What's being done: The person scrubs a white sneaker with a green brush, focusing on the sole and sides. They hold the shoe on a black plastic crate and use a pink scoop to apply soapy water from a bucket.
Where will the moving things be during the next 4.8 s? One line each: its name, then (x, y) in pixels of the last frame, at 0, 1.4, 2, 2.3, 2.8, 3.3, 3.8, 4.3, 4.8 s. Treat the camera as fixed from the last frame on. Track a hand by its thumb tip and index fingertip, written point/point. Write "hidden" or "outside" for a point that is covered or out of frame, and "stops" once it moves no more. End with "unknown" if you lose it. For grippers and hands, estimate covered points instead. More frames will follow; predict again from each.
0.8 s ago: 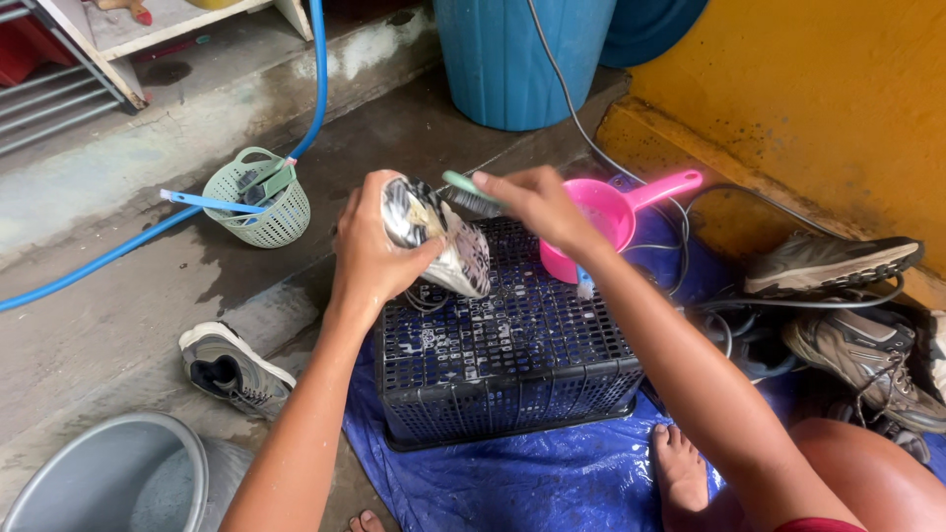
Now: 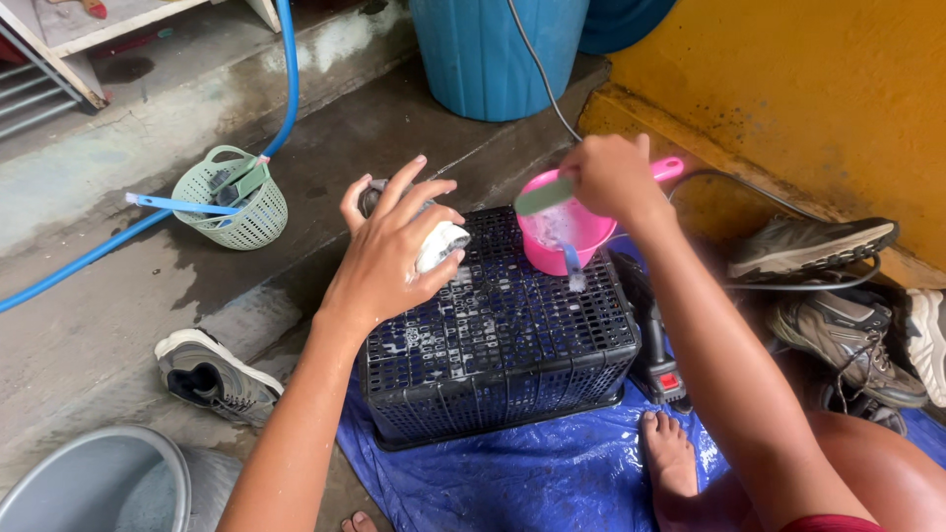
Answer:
white sneaker: (421, 236) (423, 242) (423, 239) (428, 239) (430, 246) (420, 243) (421, 245) (431, 251) (432, 252)
green scrub brush: (553, 192) (484, 215) (489, 223) (486, 232) (483, 238) (464, 265) (464, 274) (490, 238) (495, 229)
left hand: (456, 260)/(459, 228) (467, 255)/(462, 223) (470, 257)/(460, 221) (463, 275)/(471, 216) (453, 277)/(466, 237) (448, 274)/(461, 238) (451, 269)/(456, 242) (450, 281)/(461, 237) (446, 283)/(458, 242)
right hand: (577, 181)/(569, 186) (496, 182)/(509, 195) (497, 190)/(513, 205) (491, 199)/(506, 211) (490, 203)/(505, 216) (464, 222)/(479, 236) (462, 229)/(477, 242) (502, 201)/(516, 215) (505, 192)/(525, 208)

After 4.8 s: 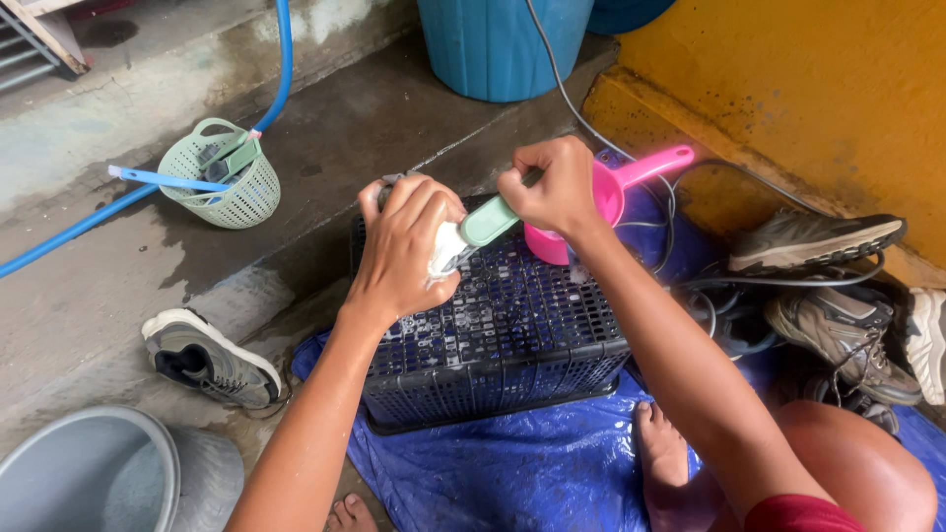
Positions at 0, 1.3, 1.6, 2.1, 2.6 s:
green scrub brush: (497, 214) (469, 237) (474, 225) (453, 253) (463, 239)
right hand: (508, 175)/(528, 193) (479, 192)/(492, 209) (485, 185)/(498, 201) (459, 204)/(471, 223) (474, 194)/(488, 210)

